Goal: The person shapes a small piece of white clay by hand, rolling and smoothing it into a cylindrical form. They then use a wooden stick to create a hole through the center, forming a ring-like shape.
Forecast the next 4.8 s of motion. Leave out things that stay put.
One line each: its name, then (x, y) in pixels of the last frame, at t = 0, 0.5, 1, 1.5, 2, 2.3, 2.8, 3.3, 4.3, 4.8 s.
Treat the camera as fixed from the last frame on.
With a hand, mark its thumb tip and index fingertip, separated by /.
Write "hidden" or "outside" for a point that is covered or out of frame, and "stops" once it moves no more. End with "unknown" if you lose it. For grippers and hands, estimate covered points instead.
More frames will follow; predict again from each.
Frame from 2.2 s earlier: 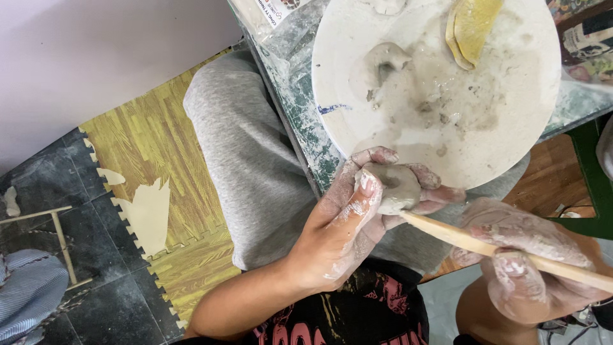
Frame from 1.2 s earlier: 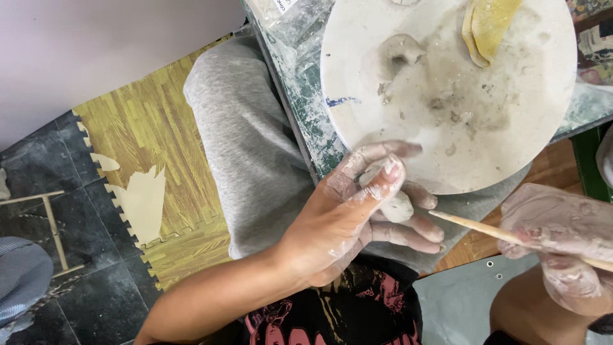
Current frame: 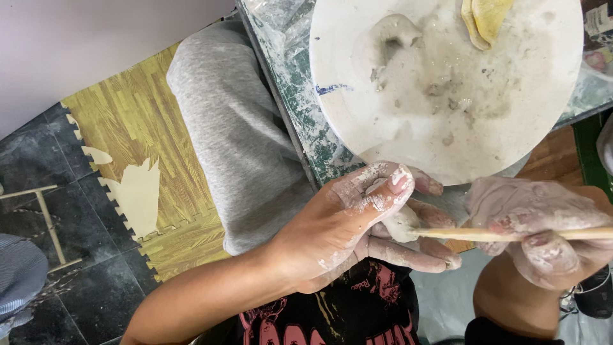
ring-shaped piece of white clay: (395, 213) (400, 234) (400, 231) (394, 209) (396, 212) (394, 210) (392, 212) (393, 214) stops
wooden sculpting stick: (522, 235) (525, 209) (529, 221) (513, 283) (522, 212) (521, 261) (520, 245) (512, 264) (516, 285) (517, 278)
left hand: (396, 174)/(438, 191) (409, 196)/(453, 194) (405, 184)/(451, 188) (400, 175)/(434, 179) (410, 197)/(436, 175) (406, 194)/(435, 173) (400, 185)/(430, 173) (405, 187)/(437, 176) (394, 181)/(434, 170) (401, 188)/(435, 173)
right hand: (533, 237)/(512, 221) (535, 219)/(510, 209) (543, 228)/(520, 214) (499, 269)/(493, 255) (522, 217)/(516, 205) (516, 258)/(491, 237) (505, 229)/(489, 217) (509, 274)/(501, 252) (497, 278)/(503, 284) (496, 281)/(494, 263)

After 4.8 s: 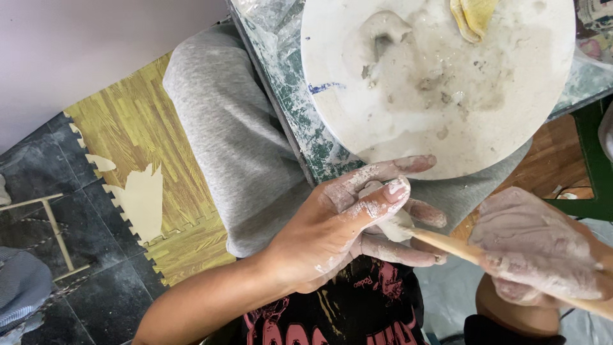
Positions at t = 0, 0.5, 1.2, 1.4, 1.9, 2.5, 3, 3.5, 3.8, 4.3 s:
ring-shaped piece of white clay: (389, 216) (387, 210) (383, 205) (382, 204) (389, 212) (392, 211) (391, 213) (395, 223) stops
wooden sculpting stick: (515, 270) (511, 266) (518, 237) (506, 255) (537, 237) (507, 285) (525, 253) (525, 268) (526, 283) (526, 185)
left hand: (392, 186)/(427, 169) (393, 188)/(424, 159) (393, 188)/(415, 155) (397, 193)/(415, 157) (352, 194)/(404, 151) (359, 188)/(409, 177) (352, 179)/(412, 181) (358, 173)/(426, 204) (360, 178)/(423, 206) (359, 179)/(416, 206)
right hand: (495, 274)/(492, 256) (497, 243)/(482, 228) (515, 251)/(507, 220) (510, 260)/(502, 234) (554, 245)/(518, 235) (495, 281)/(491, 279) (507, 253)/(498, 231) (510, 273)/(507, 263) (509, 283)/(521, 288) (534, 194)/(511, 183)

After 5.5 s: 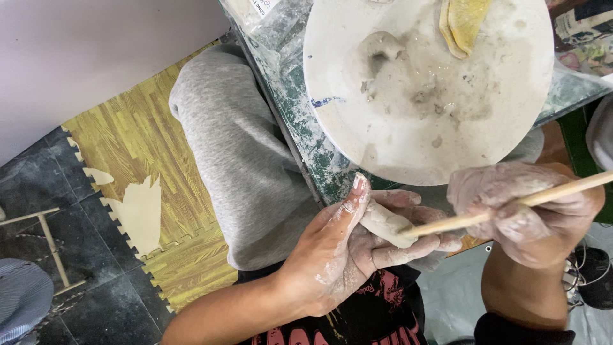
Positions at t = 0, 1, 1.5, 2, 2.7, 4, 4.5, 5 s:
ring-shaped piece of white clay: (388, 223) (394, 222) (393, 236) (353, 187) (363, 187) (389, 203) (391, 213) (392, 214)
wooden sculpting stick: (512, 206) (518, 235) (521, 211) (558, 127) (511, 98) (513, 218) (514, 227) (519, 224)
left hand: (355, 178)/(416, 204) (366, 220)/(396, 197) (375, 253)/(402, 199) (330, 185)/(370, 160) (343, 180)/(364, 140) (363, 175)/(406, 194) (366, 186)/(413, 185) (371, 191)/(415, 182)
right hand: (519, 209)/(495, 195) (532, 228)/(521, 205) (523, 210)/(504, 198) (540, 125)/(540, 118) (487, 103)/(497, 84) (502, 241)/(489, 216) (505, 248)/(491, 224) (508, 248)/(496, 225)

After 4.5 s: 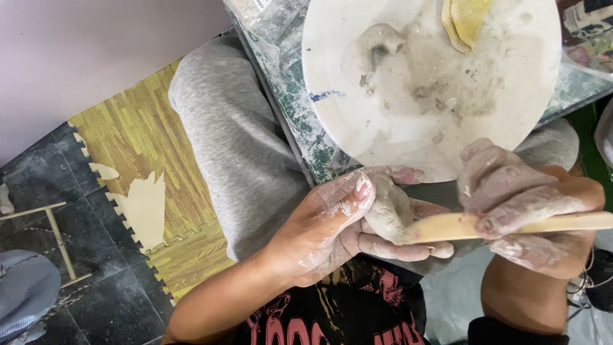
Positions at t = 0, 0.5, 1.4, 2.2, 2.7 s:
wooden sculpting stick: (515, 224) (520, 221) (508, 224) (507, 243) (514, 251)
left hand: (364, 182)/(412, 180) (367, 187)/(414, 178) (371, 204)/(418, 169) (364, 199)/(400, 160) (367, 205)/(394, 160)
right hand: (505, 245)/(491, 220) (509, 245)/(496, 221) (503, 247)/(492, 224) (492, 264)/(489, 241) (498, 274)/(503, 250)

